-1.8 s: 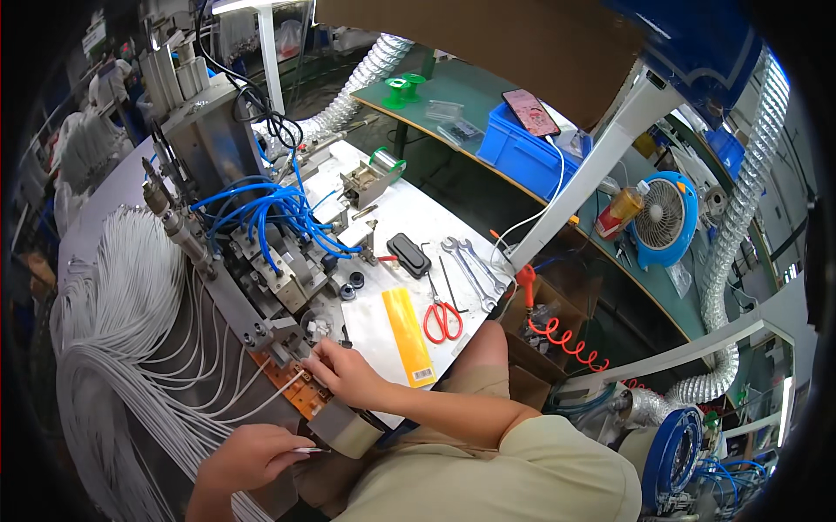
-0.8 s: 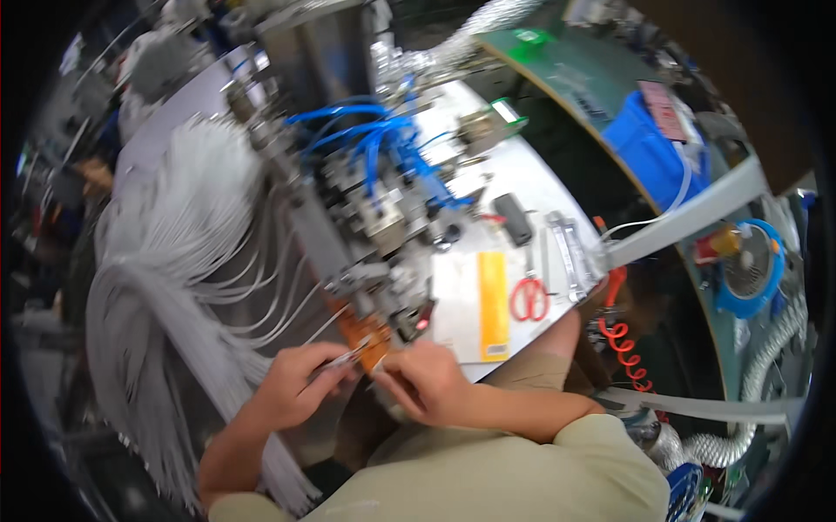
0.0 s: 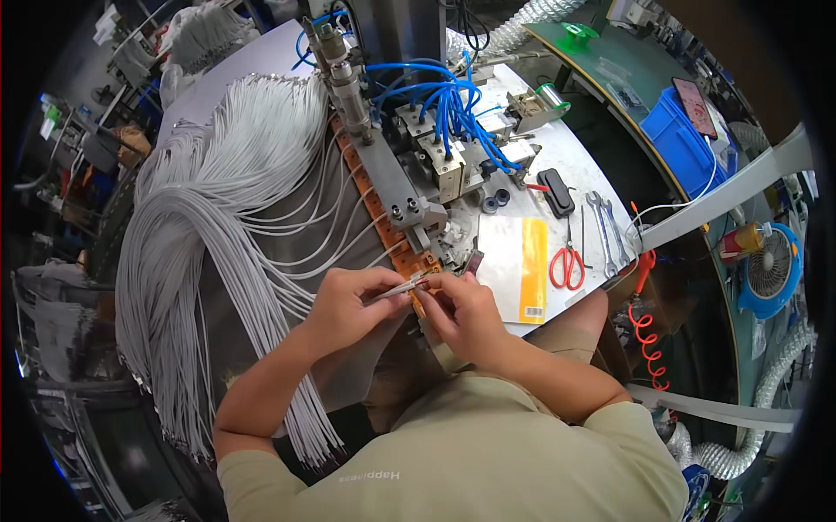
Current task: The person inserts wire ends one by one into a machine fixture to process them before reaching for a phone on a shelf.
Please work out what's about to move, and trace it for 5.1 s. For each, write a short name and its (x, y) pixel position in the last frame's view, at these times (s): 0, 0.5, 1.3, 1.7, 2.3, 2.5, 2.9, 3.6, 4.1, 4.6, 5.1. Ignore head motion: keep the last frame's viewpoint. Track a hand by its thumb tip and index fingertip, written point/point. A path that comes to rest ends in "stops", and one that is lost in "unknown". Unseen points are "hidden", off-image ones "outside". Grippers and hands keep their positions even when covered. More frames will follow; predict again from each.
white cable: (395, 291) (391, 306) (403, 277) (363, 264) (363, 264) (363, 264) (363, 264) (363, 264) hidden hidden hidden
white cable: hidden hidden hidden hidden (401, 271) (403, 292) (397, 298) (418, 273) (376, 260) stops
left hand: (400, 300)/(405, 287) (406, 299)/(409, 291) (403, 320)/(413, 307) (400, 297)/(404, 282) (403, 290)/(411, 275) (402, 303)/(408, 285) (403, 305)/(411, 293) (404, 304)/(408, 290) (399, 296)/(404, 288) (405, 300)/(403, 287) (408, 313)/(413, 299)
right hand: (420, 294)/(422, 289) (423, 299)/(428, 293) (439, 253)/(446, 259) (469, 248)/(471, 250) (426, 290)/(425, 280) (425, 294)/(426, 286) (417, 295)/(421, 287) (440, 250)/(446, 261) (429, 290)/(433, 285) (420, 296)/(423, 287) (424, 290)/(432, 284)

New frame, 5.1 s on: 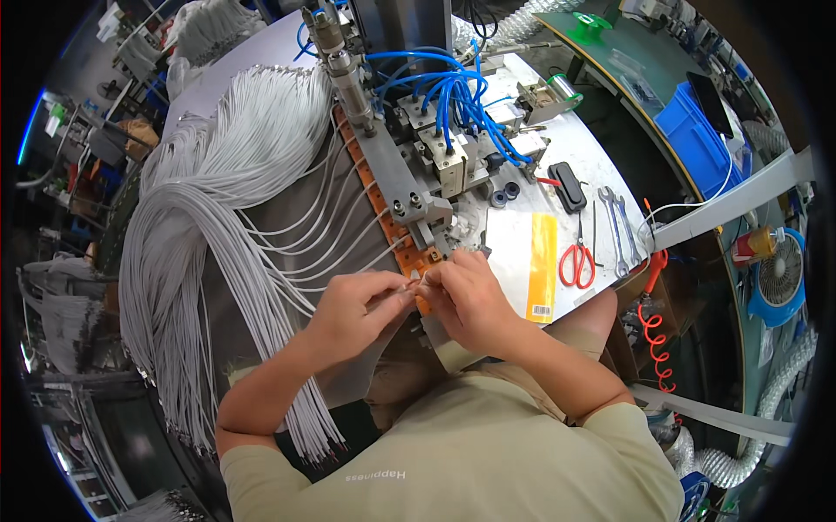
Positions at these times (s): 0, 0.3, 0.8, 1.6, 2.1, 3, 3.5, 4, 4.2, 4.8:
white cable: (401, 290) (408, 281) (382, 261) (382, 261) (382, 261) (382, 261) (382, 261) (382, 261) hidden hidden
white cable: hidden hidden hidden (397, 292) (401, 292) (404, 294) (416, 273) (365, 286) stops
left hand: (410, 311)/(416, 296) (405, 309)/(410, 292) (404, 294)/(408, 281) (403, 295)/(405, 284) (406, 299)/(411, 288) (404, 309)/(412, 296) (404, 306)/(413, 293) (406, 300)/(413, 287) (407, 298)/(411, 286) (405, 309)/(410, 301)
right hand: (428, 288)/(436, 282) (451, 253)/(460, 257) (460, 267)/(465, 268) (422, 291)/(424, 286) (424, 294)/(426, 286) (423, 278)/(432, 272) (447, 247)/(454, 256) (449, 288)/(457, 285) (428, 293)/(430, 281) (423, 302)/(430, 295)

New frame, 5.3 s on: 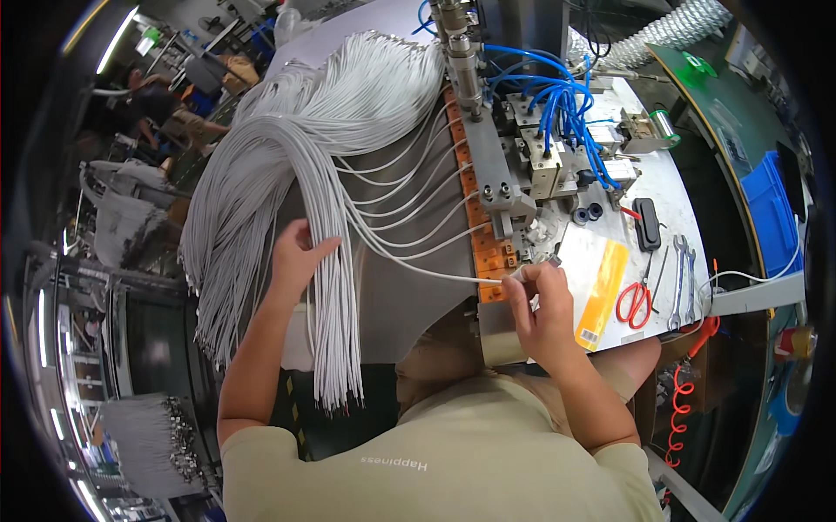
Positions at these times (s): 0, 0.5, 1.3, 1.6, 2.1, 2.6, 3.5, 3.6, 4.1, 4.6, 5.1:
bunch of white cables: (329, 248) (332, 275) (343, 254) (352, 243) (359, 240) (362, 244) stops
white cable: (411, 268) (419, 266) (418, 262) (432, 267) (485, 257) (467, 233) (467, 233) (467, 233) (467, 233) hidden hidden
white cable: hidden hidden hidden hidden hidden (465, 254) (459, 266) (459, 271) (485, 262) (461, 237) (461, 237)
left hand: (332, 239)/(315, 219) (337, 254)/(335, 241) (368, 320)/(383, 315) (389, 322)/(390, 319) (468, 294)/(466, 300) (469, 273)/(473, 269) (466, 283)/(471, 279) (466, 285)/(472, 279) (462, 296)/(482, 279) (465, 281)/(474, 272) (467, 275)/(472, 268)
right hand: (505, 283)/(517, 284) (521, 267)/(529, 275) (523, 248)/(528, 258) (515, 245)/(521, 255) (517, 243)/(521, 256) (486, 288)/(495, 281) (486, 274)/(492, 276) (491, 268)/(497, 270) (515, 248)/(522, 258) (521, 269)/(524, 273) (487, 280)/(490, 274)

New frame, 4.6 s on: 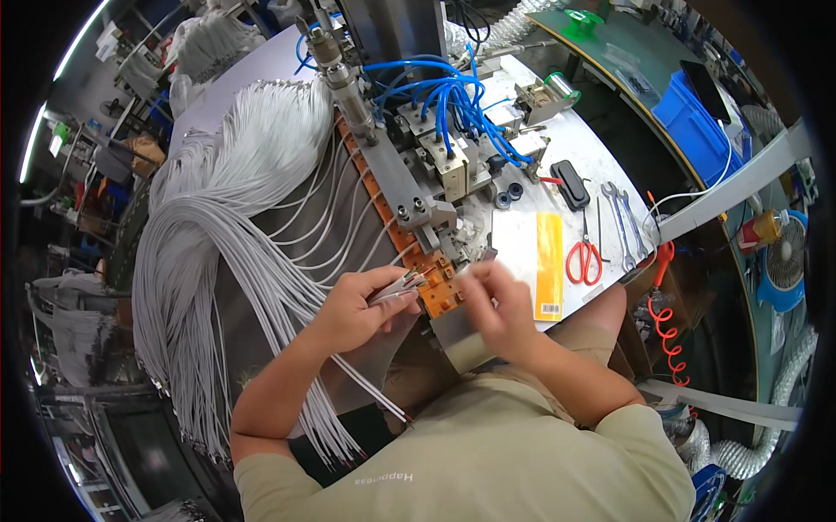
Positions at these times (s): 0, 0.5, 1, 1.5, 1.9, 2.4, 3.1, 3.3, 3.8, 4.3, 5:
white cable: hidden (393, 290) (405, 296) (397, 294) (378, 294) (423, 272) (428, 272) (391, 261) stops
white cable: hidden hidden hidden hidden hidden hidden hidden hidden (361, 345) (375, 327) (362, 301)
left hand: (409, 302)/(415, 290) (409, 295)/(411, 287) (414, 292)/(414, 282) (413, 288)/(412, 284) (413, 352)/(420, 340) (411, 312)/(415, 294) (411, 309)/(416, 286) (409, 297)/(414, 284) (411, 287)/(416, 279) (414, 295)/(417, 287) (403, 290)/(411, 274)
right hand: (459, 271)/(464, 274) (429, 294)/(430, 287) (428, 290)/(431, 287) (429, 281)/(439, 275) (458, 243)/(465, 250) (450, 247)/(458, 254) (464, 246)/(467, 251) (464, 285)/(468, 281) (435, 289)/(438, 284) (429, 292)/(433, 290) (436, 280)/(443, 275)

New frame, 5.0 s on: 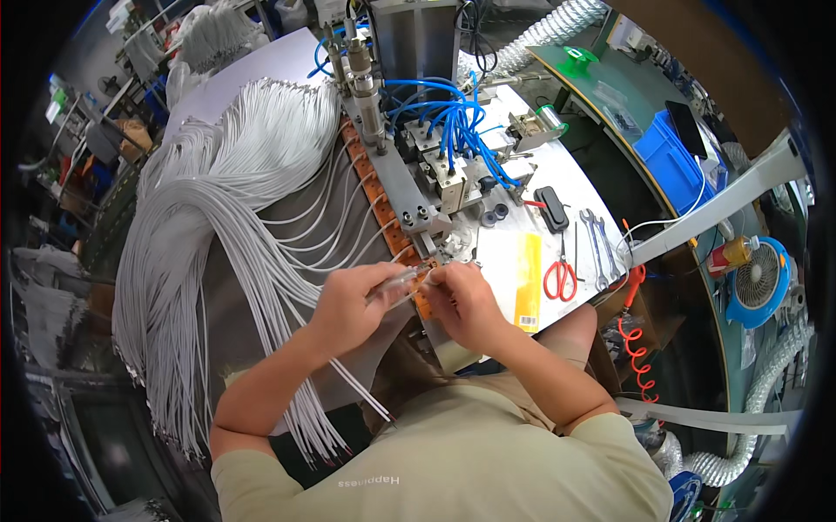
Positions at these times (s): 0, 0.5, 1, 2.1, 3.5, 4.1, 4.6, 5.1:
white charging cable: (681, 218) (681, 218) (681, 218) (681, 218) (645, 230) (649, 219) stops
white cable: (402, 281) (416, 295) (406, 276) stops
left hand: (400, 291)/(409, 277) (407, 319)/(412, 308) (411, 299)/(410, 287) (406, 312)/(414, 297) (411, 362)/(401, 355) (409, 359)/(404, 355) (410, 355)/(408, 352) (407, 354)/(411, 352)
right hand: (429, 286)/(437, 281) (445, 256)/(452, 261) (461, 257)/(464, 261) (425, 293)/(430, 283) (686, 141)/(697, 147) (699, 138)/(702, 145) (693, 157)/(693, 159) (689, 155)/(692, 161)

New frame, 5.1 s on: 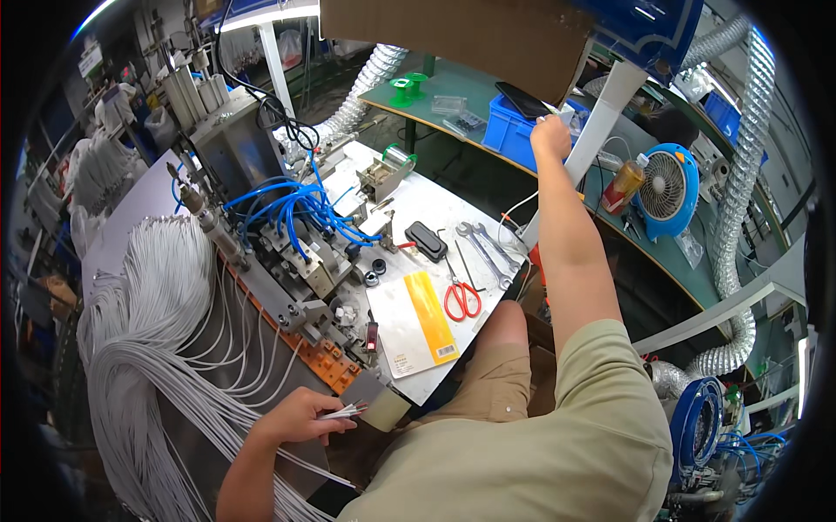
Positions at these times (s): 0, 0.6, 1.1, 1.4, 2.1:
white charging cable: (525, 201) (525, 181) (484, 191) (496, 184) hidden
right hand: (539, 119)/(545, 122) (515, 99)/(515, 93) (491, 173)/(496, 177) (491, 179)/(490, 182) (508, 106)/(531, 88)

